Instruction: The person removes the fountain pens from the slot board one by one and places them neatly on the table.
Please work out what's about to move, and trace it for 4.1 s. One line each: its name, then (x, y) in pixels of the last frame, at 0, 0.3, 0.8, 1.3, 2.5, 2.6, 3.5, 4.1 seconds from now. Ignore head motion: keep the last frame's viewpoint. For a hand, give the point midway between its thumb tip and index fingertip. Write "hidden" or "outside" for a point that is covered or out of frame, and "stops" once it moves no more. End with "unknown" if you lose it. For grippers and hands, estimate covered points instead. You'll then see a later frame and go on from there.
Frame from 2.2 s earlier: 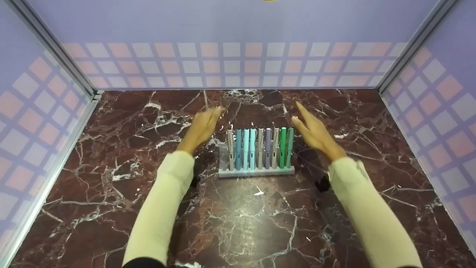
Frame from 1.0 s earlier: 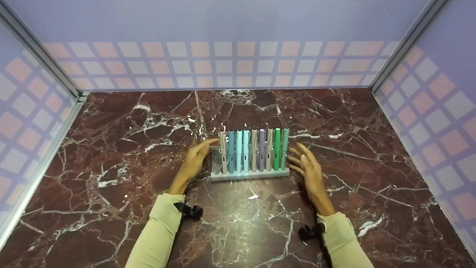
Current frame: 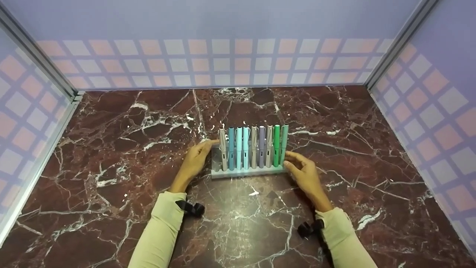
mint green fountain pen: (284, 145) (284, 145) (284, 145) (284, 144) (296, 146) (297, 147) (304, 146) (299, 152)
right hand: (281, 154) (282, 155) (280, 154) (278, 156) (286, 154) (286, 153) (297, 148) (294, 149)

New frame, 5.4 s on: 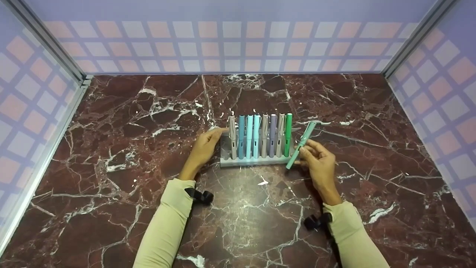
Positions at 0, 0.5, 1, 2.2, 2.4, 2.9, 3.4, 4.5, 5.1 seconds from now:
mint green fountain pen: (300, 144) (296, 148) (293, 150) (273, 161) (265, 164) (249, 171) (230, 177) (220, 187) (220, 194)
right hand: (298, 142) (293, 144) (292, 145) (271, 157) (262, 159) (246, 166) (228, 171) (219, 182) (220, 189)

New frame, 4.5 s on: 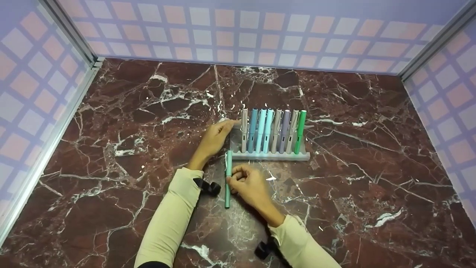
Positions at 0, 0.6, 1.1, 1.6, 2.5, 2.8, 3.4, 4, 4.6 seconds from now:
right hand: (227, 175) (228, 181) (225, 179) (226, 178) (239, 169) (258, 158) (284, 144) (299, 134) (305, 131)

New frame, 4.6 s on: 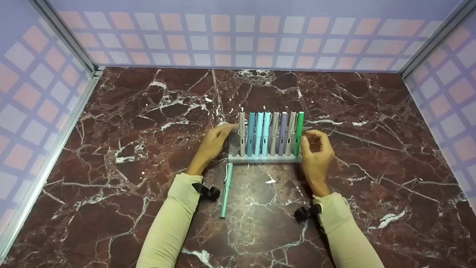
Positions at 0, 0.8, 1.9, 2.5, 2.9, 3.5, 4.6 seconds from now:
bright green fountain pen: (298, 133) (298, 133) (299, 133) (302, 133) (305, 132) (312, 135) (302, 163)
right hand: (303, 133) (297, 133) (297, 134) (300, 132) (304, 131) (310, 132) (300, 159)

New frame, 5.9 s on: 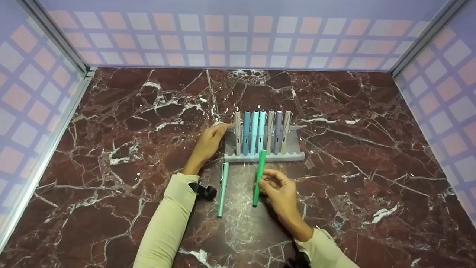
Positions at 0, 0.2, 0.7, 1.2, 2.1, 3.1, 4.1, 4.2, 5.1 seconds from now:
bright green fountain pen: (259, 178) (249, 181) (243, 184) (239, 187) (237, 188) (231, 189) stops
right hand: (257, 174) (248, 178) (242, 180) (238, 180) (238, 182) (233, 178) (236, 177) (236, 176) (274, 149)

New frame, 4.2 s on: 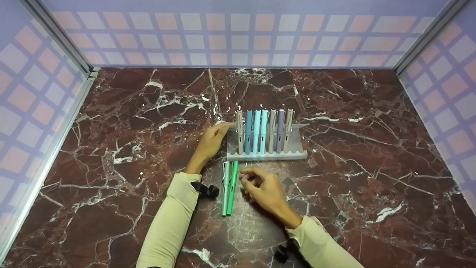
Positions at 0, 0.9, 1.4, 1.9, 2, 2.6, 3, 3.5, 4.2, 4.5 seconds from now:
right hand: (239, 175) (276, 148) (291, 139) (296, 135) (296, 135) (294, 132) (287, 134) (284, 138) stops

